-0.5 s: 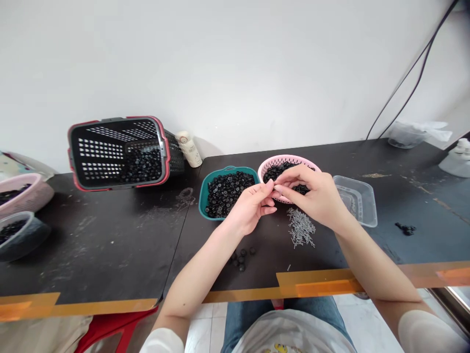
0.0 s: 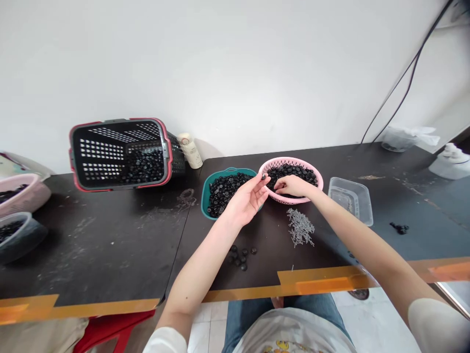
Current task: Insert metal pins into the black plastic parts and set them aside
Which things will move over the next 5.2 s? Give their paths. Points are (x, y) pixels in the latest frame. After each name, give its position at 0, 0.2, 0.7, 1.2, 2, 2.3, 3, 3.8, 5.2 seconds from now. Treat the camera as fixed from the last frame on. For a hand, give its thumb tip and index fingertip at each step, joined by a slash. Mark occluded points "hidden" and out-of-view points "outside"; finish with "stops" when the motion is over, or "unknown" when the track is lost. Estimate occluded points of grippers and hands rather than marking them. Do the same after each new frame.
small black plastic wheel: (264, 176) (262, 175) (274, 181) (281, 199) hidden hidden hidden hidden hidden
round black plastic housing: hidden hidden (282, 177) (295, 195) (289, 200) (289, 199) (285, 199) (283, 193) (280, 206)
left hand: (260, 174)/(265, 175) (259, 173)/(262, 173) (274, 180)/(276, 179) (294, 206)/(280, 200) (288, 201)/(280, 203) (287, 199)/(278, 204) (284, 199)/(271, 213) (289, 200)/(287, 211) (271, 211)/(301, 192)
right hand: (279, 191)/(277, 191) (277, 186)/(274, 183) (278, 182)/(277, 170) (296, 208)/(299, 192) (287, 212)/(293, 200) (286, 210)/(293, 199) (283, 211)/(291, 196) (288, 199)/(281, 188) (286, 213)/(286, 202)

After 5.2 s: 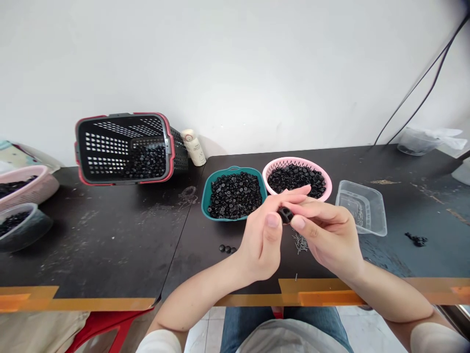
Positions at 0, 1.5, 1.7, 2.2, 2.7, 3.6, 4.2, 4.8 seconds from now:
round black plastic housing: (286, 214) hidden hidden (261, 252) (261, 260) (261, 264) (265, 258) (302, 268)
left hand: (275, 219)/(311, 198) (286, 236)/(277, 257) (274, 254)/(268, 279) (244, 209)/(242, 210) (248, 210)/(244, 211) (250, 203)/(248, 203) (244, 204)/(246, 202) (247, 198)/(250, 195)
right hand: (293, 221)/(293, 209) (282, 248)/(274, 240) (273, 264)/(272, 262) (256, 260)/(255, 257) (258, 272)/(258, 257) (257, 278)/(262, 261) (258, 268)/(257, 261) (298, 280)/(292, 276)

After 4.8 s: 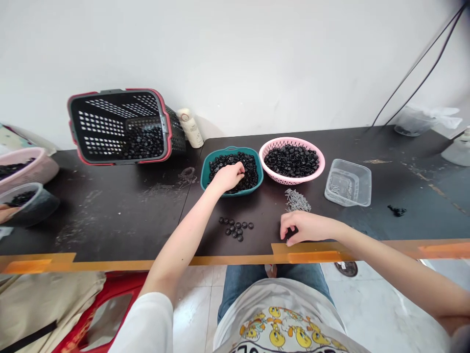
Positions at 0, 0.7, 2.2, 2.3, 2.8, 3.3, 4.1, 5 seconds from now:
small black plastic wheel: hidden (276, 146) (277, 151) (278, 152) (261, 140) (248, 132) (265, 147) (269, 149)
left hand: (243, 176)/(246, 173) (275, 148)/(281, 139) (281, 153)/(279, 145) (281, 153)/(280, 146) (259, 142)/(262, 138) (247, 133)/(247, 131) (269, 153)/(271, 139) (271, 156)/(274, 139)
right hand: (287, 243)/(282, 240) (293, 154)/(286, 146) (285, 150)/(278, 151) (284, 151)/(278, 151) (291, 153)/(287, 150) (281, 166)/(282, 166) (280, 140)/(277, 137) (283, 148)/(288, 138)

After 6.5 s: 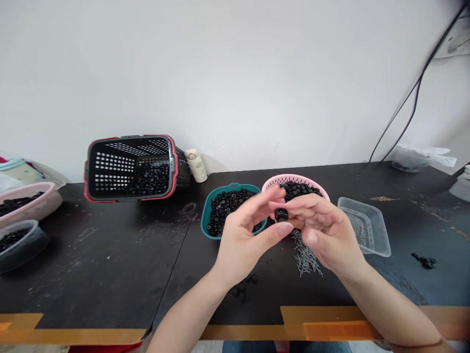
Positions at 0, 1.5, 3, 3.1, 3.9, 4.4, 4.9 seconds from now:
round black plastic housing: (281, 214) (275, 246) hidden hidden hidden hidden hidden
left hand: (294, 229)/(281, 190) (249, 215)/(246, 218) (252, 215)/(250, 218) (255, 218)/(252, 219) (263, 224)/(260, 224) (264, 225)/(265, 225) (272, 224)/(275, 227)
right hand: (295, 236)/(291, 210) (270, 254)/(272, 245) (303, 236)/(301, 239) (303, 236)/(301, 239) (309, 242)/(308, 241) stops

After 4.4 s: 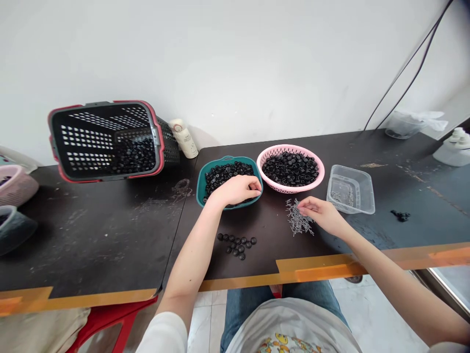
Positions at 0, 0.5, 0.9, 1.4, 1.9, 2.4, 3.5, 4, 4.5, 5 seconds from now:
small black plastic wheel: hidden hidden (285, 186) (281, 186) (286, 176) (257, 154) (271, 170) (273, 176) stops
thin metal pin: (298, 205) (297, 204) (301, 193) (289, 184) hidden hidden hidden hidden hidden hidden
round black plastic housing: hidden hidden hidden hidden hidden hidden (290, 160) (282, 171) (280, 170) (277, 172)
left hand: (259, 194)/(259, 194) (267, 192)/(270, 195) (295, 195)/(285, 186) (295, 200)/(286, 183) (291, 176)/(280, 182) (252, 152)/(257, 150) (282, 176)/(269, 170) (292, 183)/(277, 174) (288, 183)/(276, 174) (289, 181)/(272, 175)
right hand: (300, 209)/(299, 209) (299, 210)/(298, 206) (307, 197)/(315, 192) (297, 190)/(322, 187) (291, 180)/(311, 176) (293, 165)/(290, 164) (294, 163)/(288, 154) (287, 176)/(283, 162) (286, 177)/(284, 162) (283, 177)/(278, 164)

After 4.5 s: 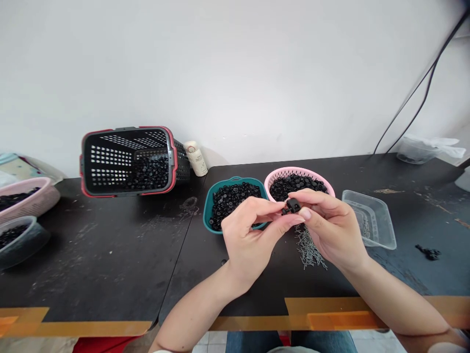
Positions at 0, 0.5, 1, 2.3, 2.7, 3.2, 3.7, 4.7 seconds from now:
round black plastic housing: (293, 205) (290, 206) (286, 219) (297, 224) (302, 242) (298, 229) (295, 219) (295, 226)
left hand: (302, 219)/(289, 210) (303, 217)/(285, 210) (324, 240)/(268, 215) (305, 240)/(308, 210) (305, 255)/(309, 236) (302, 240)/(309, 223) (296, 226)/(307, 214) (297, 232)/(314, 219)
right hand: (298, 211)/(297, 196) (295, 211)/(290, 198) (292, 221)/(274, 218) (305, 231)/(286, 222) (314, 259)/(293, 240) (307, 238)/(293, 231) (305, 228)/(293, 221) (299, 236)/(295, 221)

